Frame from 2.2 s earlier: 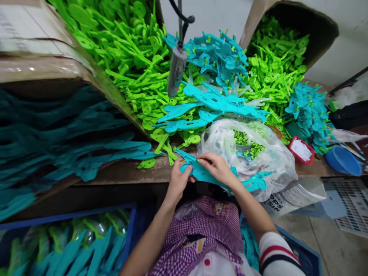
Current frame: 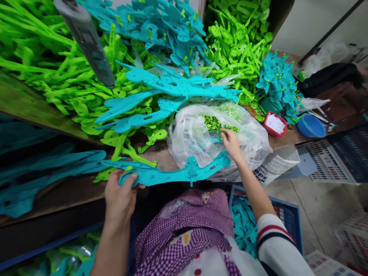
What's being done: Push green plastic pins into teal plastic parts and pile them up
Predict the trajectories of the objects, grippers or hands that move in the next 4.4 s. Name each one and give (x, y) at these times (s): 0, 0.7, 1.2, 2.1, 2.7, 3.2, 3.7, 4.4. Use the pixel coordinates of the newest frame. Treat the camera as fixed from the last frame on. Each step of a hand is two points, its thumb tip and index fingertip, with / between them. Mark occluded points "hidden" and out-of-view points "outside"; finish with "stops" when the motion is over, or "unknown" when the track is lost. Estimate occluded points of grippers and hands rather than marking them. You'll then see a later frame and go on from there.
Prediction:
long teal plastic part: (184, 173) (178, 173) (178, 173) (190, 168) (189, 170) (185, 171) (250, 36) hidden
small green plastic pin: (129, 168) hidden hidden hidden hidden hidden outside hidden
small green plastic pin: hidden (211, 141) (216, 132) hidden hidden (227, 170) (251, 128) hidden
left hand: (140, 172)/(131, 169) (209, 145)/(207, 134) (200, 137)/(201, 135) (202, 130)/(202, 128) (201, 130)/(201, 129) (193, 133)/(199, 134) (155, 163)/(157, 158) (165, 168)/(165, 158)
right hand: (223, 135)/(221, 133) (216, 140)/(215, 138) (218, 134)/(216, 131) (224, 168)/(220, 164) (223, 169)/(220, 161) (221, 173)/(222, 162) (234, 124)/(246, 114) outside

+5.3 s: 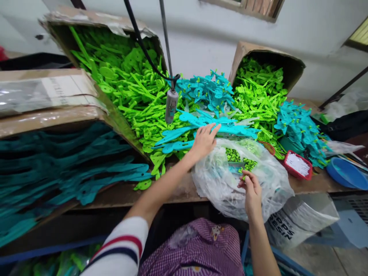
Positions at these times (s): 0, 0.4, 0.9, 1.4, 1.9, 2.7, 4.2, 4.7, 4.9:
long teal plastic part: (217, 125) (222, 124) (205, 182) (192, 209) (194, 208) (191, 205) (219, 165) (218, 165) (222, 168)
small green plastic pin: (243, 177) (235, 191) (244, 179) (229, 185) (224, 185) (229, 184) hidden hidden hidden
small green plastic pin: hidden hidden hidden hidden hidden hidden (205, 203) (205, 208) (212, 219)
left hand: (216, 141)/(221, 127) (221, 126)/(225, 119) (206, 185)/(207, 180) (193, 210)/(193, 204) (194, 210)/(194, 206) (185, 207)/(188, 200) (215, 168)/(216, 161) (215, 170)/(215, 165) (221, 171)/(220, 165)
right hand: (243, 175)/(241, 170) (233, 191)/(233, 185) (247, 188)/(246, 185) (229, 185)/(227, 184) (224, 189)/(222, 186) (239, 179)/(237, 178) (205, 203)/(204, 201) (218, 217)/(219, 208) (208, 231)/(204, 226)

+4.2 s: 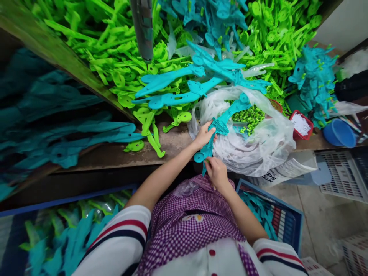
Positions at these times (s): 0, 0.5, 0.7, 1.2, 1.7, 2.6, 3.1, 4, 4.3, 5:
long teal plastic part: (220, 125) (217, 125) (222, 128) (241, 167) (245, 172) (238, 70) outside stops
long teal plastic part: hidden hidden hidden hidden hidden hidden (192, 85) (216, 148) (208, 162) (225, 160)
small green plastic pin: (206, 162) (207, 167) (216, 176) (252, 202) (267, 218) hidden hidden hidden hidden hidden
left hand: (216, 128)/(216, 121) (217, 129)/(216, 125) (225, 130)/(223, 124) (243, 165)/(246, 151) (231, 104)/(232, 94) (189, 102)/(195, 92) (177, 74)/(181, 74) (175, 143)/(174, 137) (169, 157)/(166, 154) (191, 141)/(191, 140)
right hand: (206, 162)/(204, 160) (221, 174)/(221, 166) (213, 186)/(208, 181) (249, 214)/(241, 215) (263, 225)/(263, 227) outside (224, 111)/(219, 111) (210, 158)/(203, 146) (242, 140)/(239, 136) (244, 129)/(244, 128)

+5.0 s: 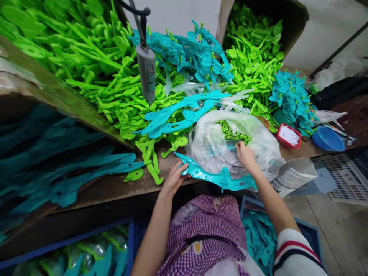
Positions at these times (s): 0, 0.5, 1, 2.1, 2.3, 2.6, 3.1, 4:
long teal plastic part: (223, 179) (218, 180) (219, 182) (187, 187) (190, 184) (193, 181) (196, 178) (194, 178)
small green plastic pin: hidden (188, 161) hidden (123, 192) (130, 187) (134, 185) (137, 179) (138, 177)
left hand: (189, 164)/(189, 163) (192, 168)/(188, 163) (192, 167)/(187, 164) (143, 195)/(128, 193) (148, 190)/(133, 187) (151, 188)/(136, 186) (153, 184)/(138, 180) (154, 181)/(138, 179)
right hand: (238, 147)/(238, 146) (189, 162)/(187, 161) (188, 164)/(188, 166) (238, 146)/(236, 146) (238, 147)/(237, 147) (233, 156)/(230, 157) (234, 161)/(233, 159) (227, 161)/(224, 159)

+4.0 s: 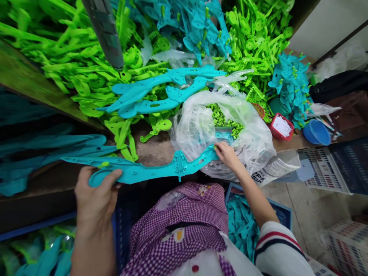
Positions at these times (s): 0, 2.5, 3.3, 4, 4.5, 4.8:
left hand: (125, 170)/(106, 167) (185, 176)/(187, 164) (174, 113)/(176, 105) (202, 119)/(203, 115) (217, 148)/(219, 149) (212, 147)/(214, 149)

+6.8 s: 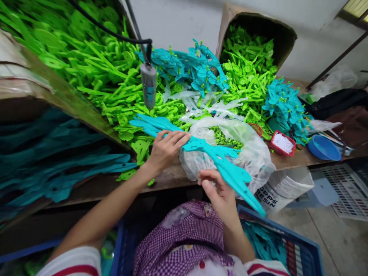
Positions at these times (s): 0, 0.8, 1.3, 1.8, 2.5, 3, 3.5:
pair of long teal plastic parts: (201, 150) (202, 164) (202, 169) (198, 171) stops
left hand: (179, 145)/(192, 137) (193, 163)/(201, 158) (186, 181)/(193, 171) (174, 184)/(174, 173) (176, 177)/(175, 165) (164, 181)/(161, 171) (165, 182)/(163, 168)
right hand: (206, 183)/(201, 172) (208, 174)/(207, 163) (222, 150)/(221, 148) (223, 145)/(223, 142) (202, 152)/(198, 148) (163, 176)/(161, 172) (158, 179)/(159, 177)

